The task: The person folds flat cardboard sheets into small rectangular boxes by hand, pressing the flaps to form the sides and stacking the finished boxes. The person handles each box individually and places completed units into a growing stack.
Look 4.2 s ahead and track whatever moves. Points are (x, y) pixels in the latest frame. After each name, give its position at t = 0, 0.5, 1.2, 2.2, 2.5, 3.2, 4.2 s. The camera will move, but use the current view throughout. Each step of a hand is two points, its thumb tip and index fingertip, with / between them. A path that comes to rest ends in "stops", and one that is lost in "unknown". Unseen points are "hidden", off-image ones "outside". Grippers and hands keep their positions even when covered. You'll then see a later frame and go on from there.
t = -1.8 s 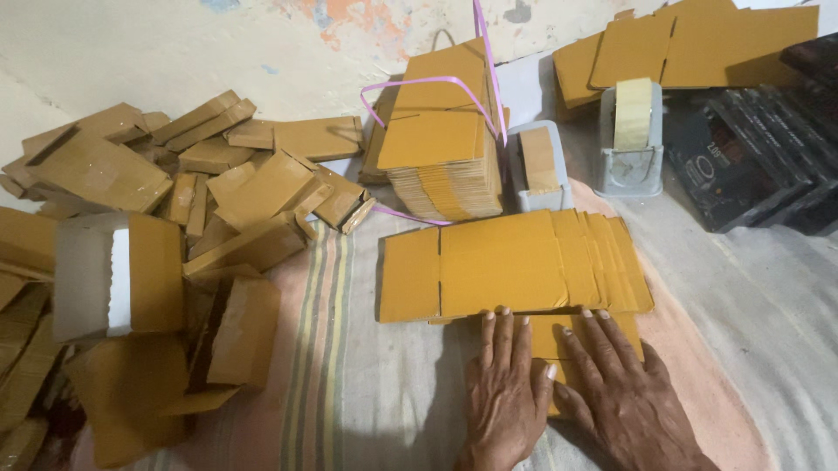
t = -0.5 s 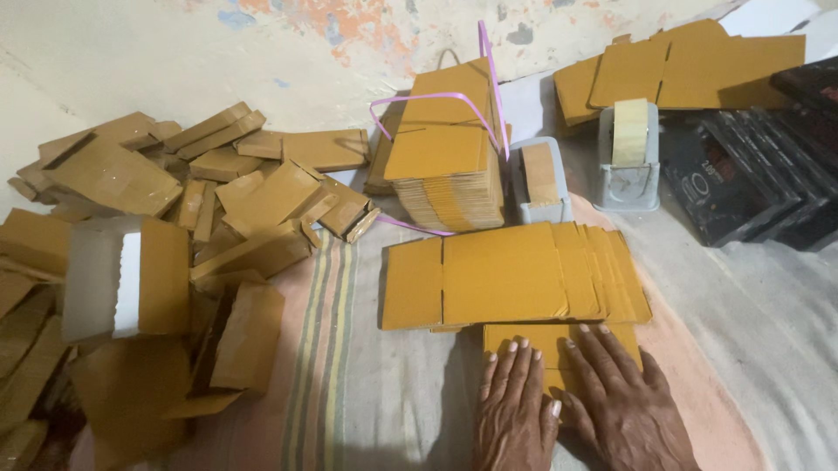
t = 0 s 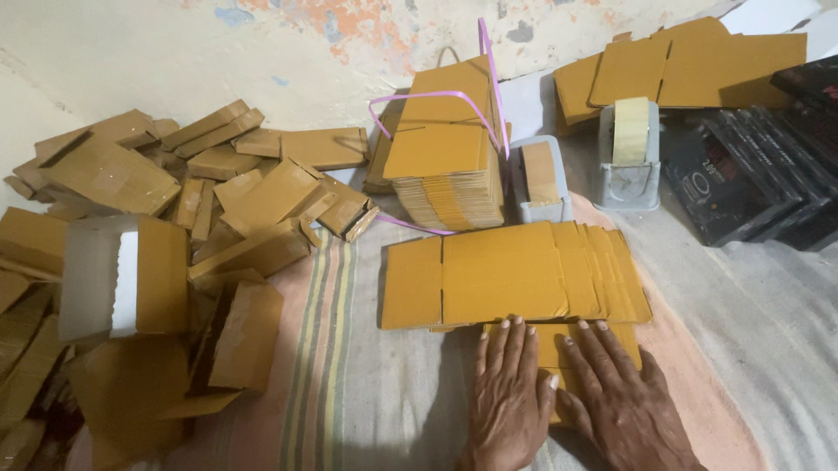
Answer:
yellow-brown foldable cardboard box: (477, 275) (477, 275) (477, 275) (467, 270) (474, 266) (496, 270) (563, 379)
left hand: (549, 374)/(526, 330) (534, 363)/(519, 327) (525, 389)/(488, 349) (395, 286)/(394, 291) (403, 282)/(400, 280) (426, 297)/(433, 295) (444, 385)/(415, 347)
right hand: (563, 396)/(568, 334) (583, 377)/(565, 322) (601, 420)/(610, 376) (463, 447)/(441, 412) (531, 428)/(517, 406) (616, 374)/(597, 352) (645, 389)/(657, 341)

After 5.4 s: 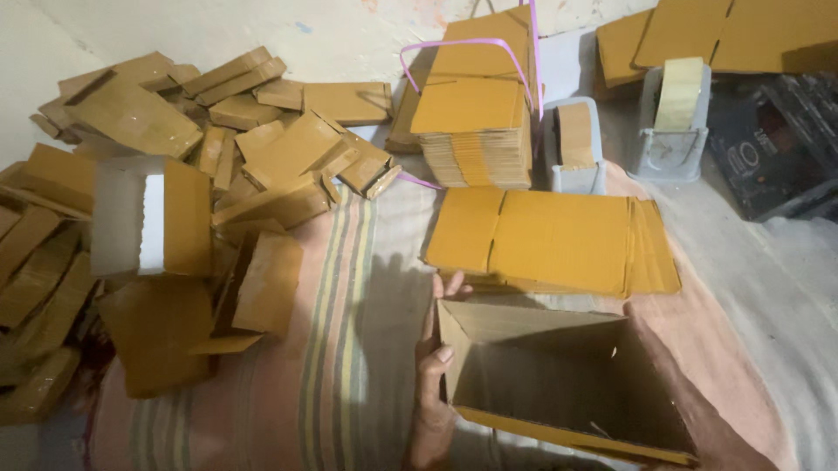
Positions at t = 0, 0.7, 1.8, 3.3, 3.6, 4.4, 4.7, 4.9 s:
yellow-brown foldable cardboard box: (560, 379) (576, 345) (576, 359) (566, 357) stops
left hand: (447, 349)/(439, 277) (467, 316)/(473, 257) (504, 352)/(507, 340) (480, 326)/(478, 297) (570, 348)/(540, 303) (523, 346)/(505, 298) (547, 350)/(529, 301) (541, 326)/(527, 294)
right hand: (622, 408)/(638, 289) (679, 309)/(648, 274) (670, 344)/(620, 325) (537, 368)/(546, 297) (557, 373)/(566, 303) (583, 382)/(599, 308) (572, 359)/(586, 298) (574, 334)/(577, 308)

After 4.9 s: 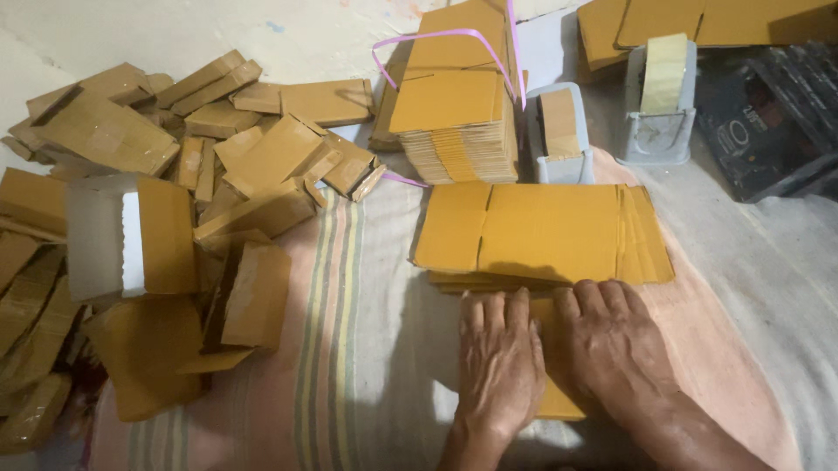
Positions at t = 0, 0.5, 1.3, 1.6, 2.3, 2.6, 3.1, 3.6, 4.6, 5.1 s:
left hand: (532, 325)/(517, 293) (530, 312)/(510, 314) (527, 318)/(515, 310) (539, 324)/(512, 314) (528, 324)/(516, 303) (531, 329)/(515, 305) (529, 327)/(516, 304) (529, 332)/(516, 298) (540, 348)/(519, 299) (545, 365)/(532, 313)
right hand: (567, 331)/(569, 303) (584, 322)/(577, 292) (589, 332)/(579, 287) (574, 344)/(578, 298) (578, 350)/(574, 291) (579, 353)/(575, 293) (570, 346)/(573, 292) (558, 348)/(568, 288) (571, 358)/(571, 299) (565, 367)/(563, 304)

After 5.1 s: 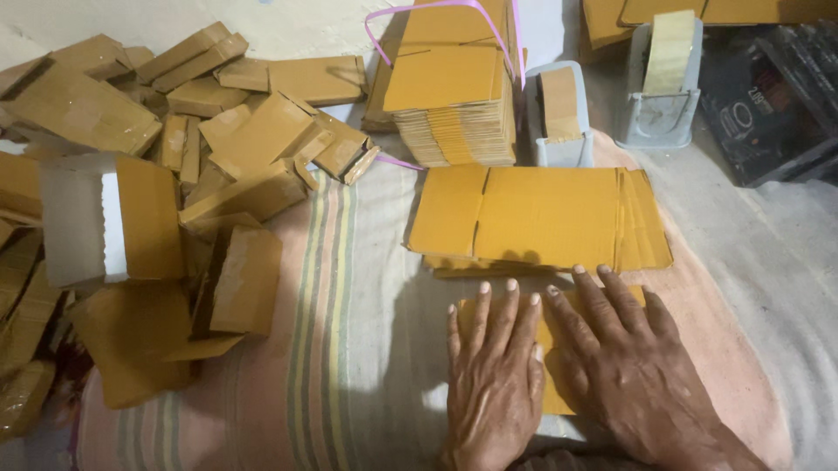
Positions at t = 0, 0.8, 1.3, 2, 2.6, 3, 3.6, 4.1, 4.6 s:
yellow-brown foldable cardboard box: (558, 352) (557, 349) (566, 341) (562, 371) (559, 353) (567, 313) (569, 322) stops
left hand: (542, 352)/(530, 299) (539, 379)/(508, 316) (521, 409)/(504, 332) (463, 322)/(500, 325) (438, 319)/(469, 285) (488, 278)/(483, 262) (509, 304)/(513, 277) (459, 321)/(494, 277) (502, 309)/(499, 272)
right hand: (562, 353)/(562, 290) (562, 371)/(569, 295) (621, 415)/(582, 327) (645, 431)/(631, 289) (620, 315)/(628, 313) (609, 281)/(615, 264) (633, 311)/(600, 299) (610, 332)/(607, 280) (572, 326)/(582, 260)

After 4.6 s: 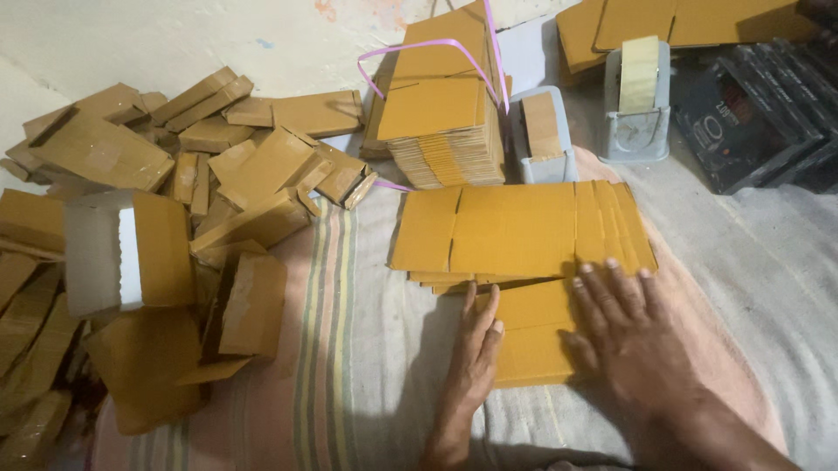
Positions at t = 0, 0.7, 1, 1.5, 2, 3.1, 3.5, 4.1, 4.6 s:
left hand: (497, 321)/(494, 286) (479, 323)/(475, 292) (483, 324)/(477, 290) (470, 329)/(477, 298) (499, 326)/(492, 302) (548, 314)/(543, 293) (536, 292)/(519, 279) (540, 300)/(525, 288) (511, 305)/(495, 292)
right hand: (563, 333)/(568, 269) (556, 326)/(554, 268) (526, 335)/(529, 280) (516, 323)/(513, 278) (542, 310)/(555, 270) (567, 300)/(580, 283) (548, 301)/(583, 292) (564, 296)/(584, 289) (559, 293)/(590, 289)

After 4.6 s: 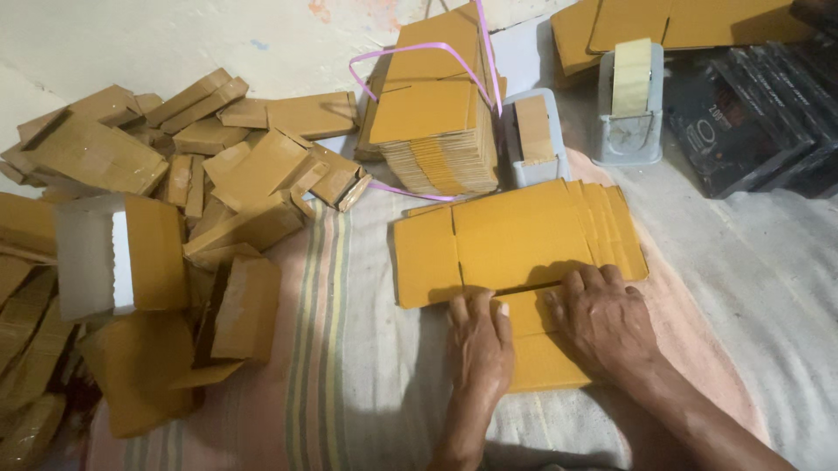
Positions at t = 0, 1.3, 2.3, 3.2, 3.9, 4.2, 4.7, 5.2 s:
left hand: (503, 309)/(487, 296) (533, 394)/(518, 305) (575, 399)/(517, 307) (561, 400)/(509, 306) (541, 327)/(525, 292) (534, 299)/(519, 297) (536, 311)/(535, 285) (535, 315)/(516, 286)
right hand: (551, 298)/(582, 293) (534, 394)/(528, 320) (582, 370)/(602, 299) (543, 339)/(543, 294) (550, 301)/(568, 291) (545, 306)/(567, 294) (553, 311)/(558, 290) (551, 319)/(554, 282)

